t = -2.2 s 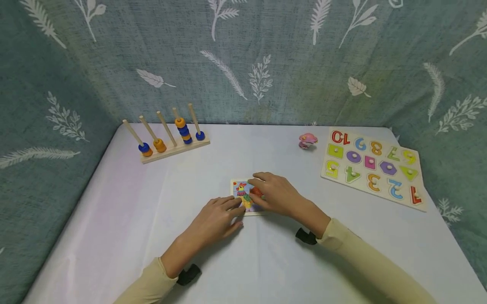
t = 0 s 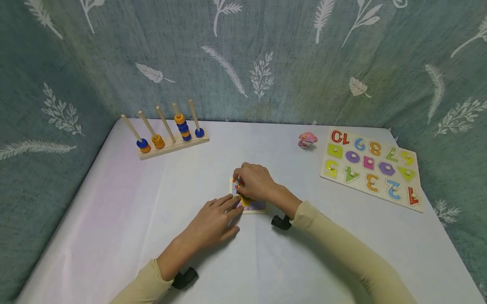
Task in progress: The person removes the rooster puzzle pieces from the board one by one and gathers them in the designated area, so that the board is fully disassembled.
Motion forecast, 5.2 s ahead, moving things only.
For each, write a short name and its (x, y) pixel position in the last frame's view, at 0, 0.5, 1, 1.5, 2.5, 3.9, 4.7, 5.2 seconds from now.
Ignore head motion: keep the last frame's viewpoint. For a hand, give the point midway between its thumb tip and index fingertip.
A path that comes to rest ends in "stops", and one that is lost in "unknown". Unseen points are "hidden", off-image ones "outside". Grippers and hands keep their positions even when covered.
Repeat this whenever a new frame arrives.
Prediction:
rooster head puzzle piece: (238, 184) (238, 183) (236, 184) (237, 185) (236, 184) (272, 179) (283, 181) (283, 182)
right hand: (229, 184) (229, 185) (228, 186) (230, 186) (229, 183) (264, 177) (275, 180) (276, 182)

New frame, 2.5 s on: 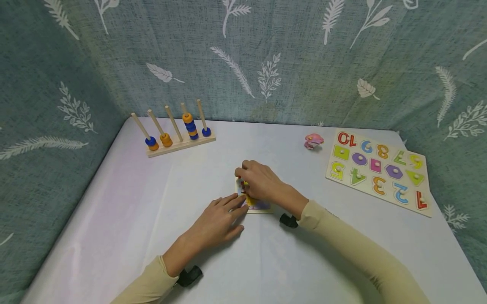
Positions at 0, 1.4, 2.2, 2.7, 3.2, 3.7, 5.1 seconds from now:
rooster head puzzle piece: (242, 183) (278, 179) (288, 181) (289, 183) (287, 185) (286, 183) hidden
right hand: (234, 182) (270, 177) (280, 180) (281, 183) (280, 185) (279, 183) (264, 181)

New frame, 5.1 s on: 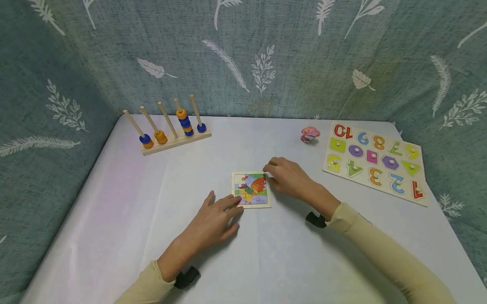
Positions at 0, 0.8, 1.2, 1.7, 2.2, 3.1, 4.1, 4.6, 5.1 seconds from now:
green rooster chest puzzle piece: (240, 190) (240, 190) (240, 190) (238, 191) (238, 191) (239, 190) (241, 189) (255, 187) (273, 185)
right hand: (260, 176) (242, 181) (235, 187) (233, 189) (233, 189) (233, 190) (234, 187) (251, 185) (265, 184)

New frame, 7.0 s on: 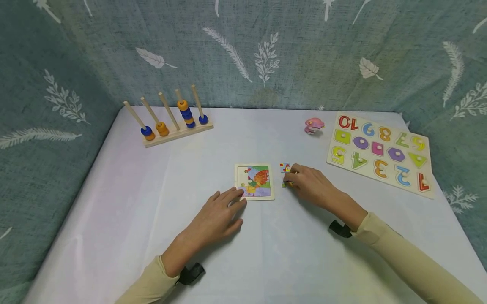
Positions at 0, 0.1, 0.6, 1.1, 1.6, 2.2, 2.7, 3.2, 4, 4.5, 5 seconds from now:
right hand: (281, 184) (281, 183) (271, 179) (246, 180) (236, 189) stops

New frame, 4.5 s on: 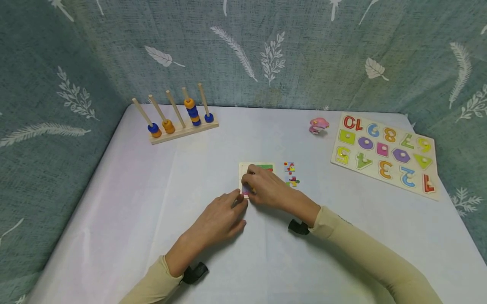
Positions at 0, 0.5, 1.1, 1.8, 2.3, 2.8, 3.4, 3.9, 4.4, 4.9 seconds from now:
purple corner puzzle piece: (247, 190) (248, 189) (251, 184) (273, 187) (281, 190) (291, 190) (295, 194) (294, 198) stops
left hand: (239, 211) (239, 211) (241, 210) (241, 209) (238, 202) stops
right hand: (240, 190) (242, 189) (243, 184) (264, 185) (272, 188) (283, 189) (287, 194) (286, 199) stops

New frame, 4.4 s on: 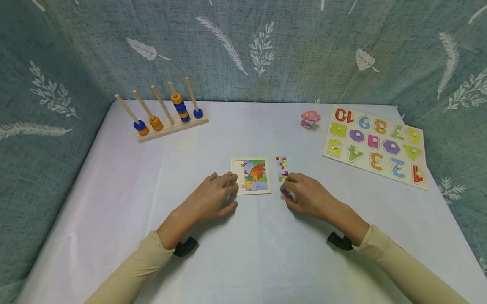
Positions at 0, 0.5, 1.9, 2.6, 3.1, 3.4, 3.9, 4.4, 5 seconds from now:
right hand: (278, 195) (276, 194) (252, 174) (240, 169) (236, 170) (236, 169) (236, 170) (235, 170) (239, 170)

